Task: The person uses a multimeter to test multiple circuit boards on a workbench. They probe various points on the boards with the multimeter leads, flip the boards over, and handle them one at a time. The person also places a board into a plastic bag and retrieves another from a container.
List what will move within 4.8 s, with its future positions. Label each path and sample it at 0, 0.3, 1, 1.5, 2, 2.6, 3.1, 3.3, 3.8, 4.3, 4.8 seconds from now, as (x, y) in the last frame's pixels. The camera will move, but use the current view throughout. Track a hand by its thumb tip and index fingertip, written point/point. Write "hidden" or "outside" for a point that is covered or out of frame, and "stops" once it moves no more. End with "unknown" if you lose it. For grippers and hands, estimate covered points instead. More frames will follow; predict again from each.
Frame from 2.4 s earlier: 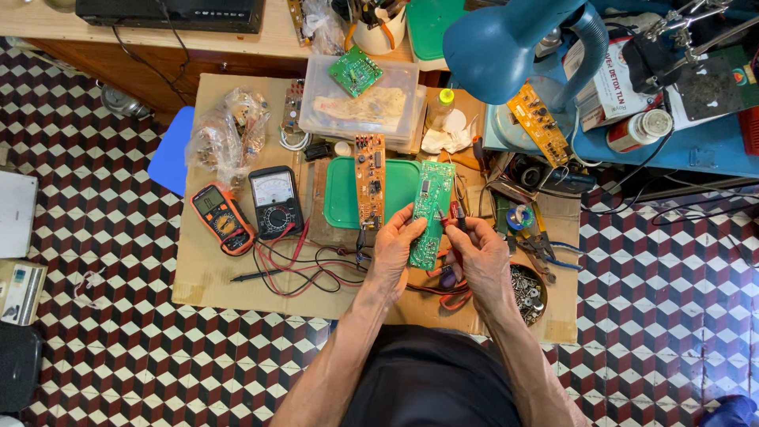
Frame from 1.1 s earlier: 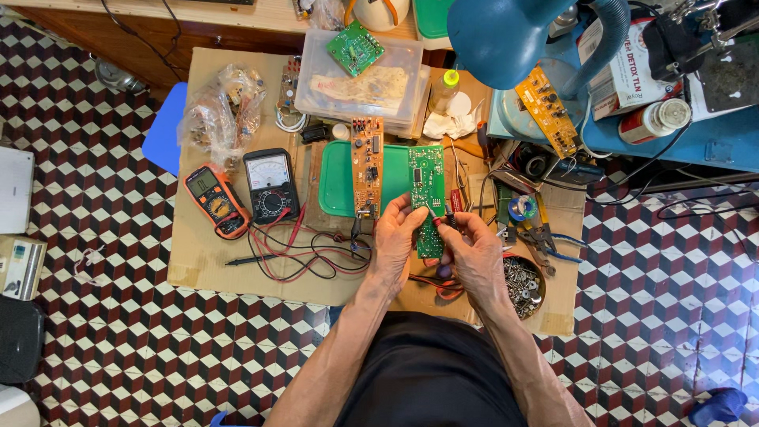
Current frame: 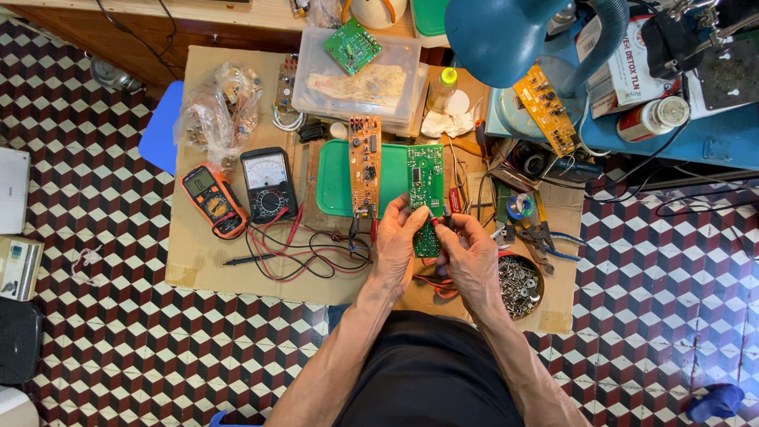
long green circuit board: (426, 199) (429, 198) (429, 200) (416, 198) (410, 198) (416, 207) (407, 202) (407, 205) (398, 203) (343, 203) (276, 230)
red multimeter probe: (439, 229) (439, 231) (436, 234) (432, 243) (426, 245) (426, 251) (415, 247) (408, 251) (397, 251) (351, 260) (301, 282)
black multimeter probe: (447, 219) (448, 221) (448, 225) (475, 233) (527, 235) (456, 215) (431, 229) (430, 224) (449, 244) (489, 247) (507, 258)
left hand: (421, 209)/(417, 193) (426, 212)/(417, 191) (428, 214)/(417, 194) (418, 212)/(407, 192) (409, 213)/(399, 191) (415, 219)/(405, 198) (409, 217)/(398, 198) (406, 217)/(397, 199) (397, 213)/(391, 196) (342, 226)/(339, 203) (279, 247)/(274, 222)
right hand: (439, 227)/(438, 223) (439, 227)/(439, 223) (438, 229)/(438, 232) (468, 233)/(461, 227) (534, 243)/(539, 216) (446, 215)/(449, 195) (422, 233)/(423, 214) (421, 227)/(423, 207) (438, 240)/(439, 227) (499, 244)/(490, 217) (514, 247)/(512, 232)

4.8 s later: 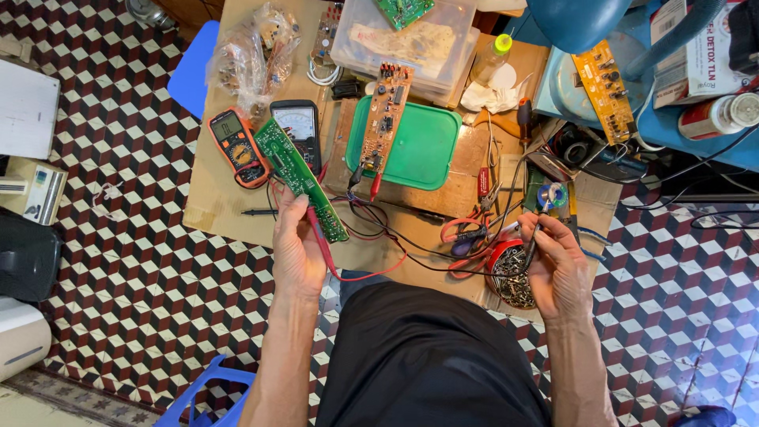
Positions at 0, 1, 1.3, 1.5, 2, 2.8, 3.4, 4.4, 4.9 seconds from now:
long green circuit board: (301, 180) (385, 154) (428, 188) (437, 185) (431, 190) (432, 190) (423, 185) (425, 184) (432, 189)
red multimeter probe: (319, 237) (528, 231) (524, 239) (513, 237) (496, 237) (489, 234) (523, 242) (503, 248) (477, 237)
black multimeter probe: (533, 246) (478, 236) (468, 224) (454, 224) (452, 220) (452, 213) (471, 230) (458, 231) (441, 230)
left hand: (302, 198)/(300, 172) (388, 164)/(377, 145) (428, 194)/(417, 176) (434, 196)/(429, 179) (427, 196)/(421, 171) (424, 196)/(427, 175) (411, 188)/(431, 173) (419, 190)/(420, 169) (426, 195)/(429, 180)
right hand: (542, 235)/(542, 219) (485, 217)/(483, 213) (474, 215)/(481, 211) (457, 217)/(467, 213) (450, 216)/(466, 210) (453, 218)/(465, 211) (476, 217)/(486, 210) (459, 223)/(469, 217) (439, 225)/(448, 220)

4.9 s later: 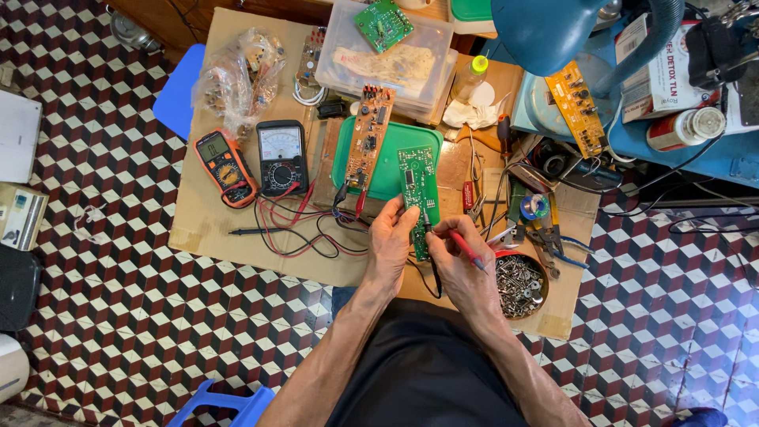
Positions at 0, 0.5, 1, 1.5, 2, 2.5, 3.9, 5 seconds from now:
long green circuit board: (420, 202) (418, 202) (417, 202) (418, 204) (415, 202) (407, 193) (417, 196) (411, 199)
red multimeter probe: (466, 248) (461, 240) (461, 239) (461, 238) (453, 244) (503, 259) (456, 253) (442, 244)
black multimeter probe: (431, 242) (428, 247) (428, 248) (429, 251) (422, 250) (451, 248) (427, 235) (423, 254)
right hand: (429, 237)/(437, 232) (426, 235)/(435, 228) (425, 235)/(434, 228) (423, 235)/(433, 229) (421, 240)/(431, 233) (455, 237)/(465, 229) (427, 230)/(434, 225) (413, 232)/(422, 224)

